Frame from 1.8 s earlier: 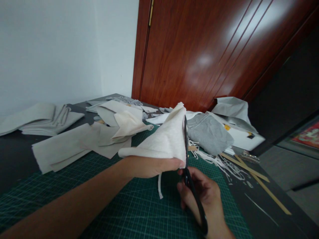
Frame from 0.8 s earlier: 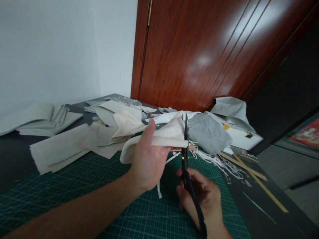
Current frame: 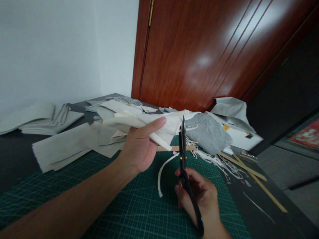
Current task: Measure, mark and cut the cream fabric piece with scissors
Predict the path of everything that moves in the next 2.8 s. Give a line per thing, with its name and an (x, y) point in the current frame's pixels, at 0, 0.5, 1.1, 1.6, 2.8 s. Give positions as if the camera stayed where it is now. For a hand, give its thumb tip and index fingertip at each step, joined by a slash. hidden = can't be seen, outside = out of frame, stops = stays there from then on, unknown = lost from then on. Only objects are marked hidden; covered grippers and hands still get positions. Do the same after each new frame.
cream fabric piece: (149, 121) (156, 123) (153, 116) (148, 109) (162, 124)
black tailor scissors: (183, 169) (184, 168) (181, 167) (191, 162) (183, 168)
left hand: (169, 116)/(161, 102) (176, 128)/(167, 127) (175, 129)/(164, 121) (168, 123)/(155, 118) (182, 141)/(179, 128)
right hand: (174, 187)/(174, 176) (175, 186)/(175, 177) (170, 194)/(170, 175) (181, 179)/(179, 167) (172, 191)/(173, 176)

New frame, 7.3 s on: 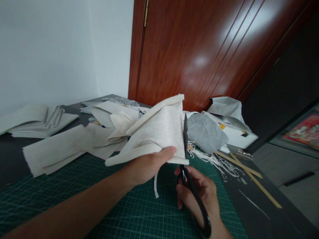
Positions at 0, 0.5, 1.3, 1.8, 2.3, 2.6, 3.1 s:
cream fabric piece: (158, 131) (159, 133) (160, 135) stops
right hand: (172, 182)/(174, 177) (173, 184)/(175, 178) (172, 184)/(176, 177) (171, 183)/(175, 176) (171, 182)/(173, 170) stops

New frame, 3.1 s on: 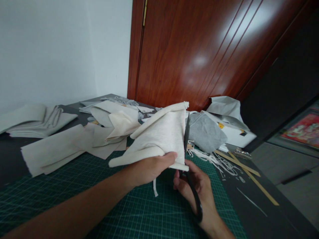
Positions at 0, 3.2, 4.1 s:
cream fabric piece: (160, 135) (158, 132) (140, 128)
black tailor scissors: (184, 174) (184, 166) (173, 172)
left hand: (177, 152)/(177, 175) (174, 141)/(172, 132) (159, 124)/(154, 108)
right hand: (170, 181)/(172, 170) (174, 177)/(176, 172) (166, 189)/(165, 187)

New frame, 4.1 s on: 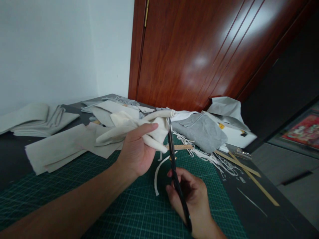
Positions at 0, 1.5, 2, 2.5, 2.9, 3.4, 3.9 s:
cream fabric piece: (142, 127) (125, 126) (131, 123) (137, 124) stops
black tailor scissors: (174, 171) (165, 174) (167, 175) stops
left hand: (161, 124)/(156, 108) (153, 111)/(145, 107) (152, 108)/(150, 108) (157, 112)/(158, 117) (157, 112)/(160, 120) (155, 107)/(161, 128) (153, 106)/(165, 123)
right hand: (168, 188)/(167, 186) (163, 198)/(160, 195) (160, 202)/(160, 195) (160, 198)/(160, 190) (160, 195)/(160, 189) (162, 197)/(161, 190) (161, 196)/(160, 186)

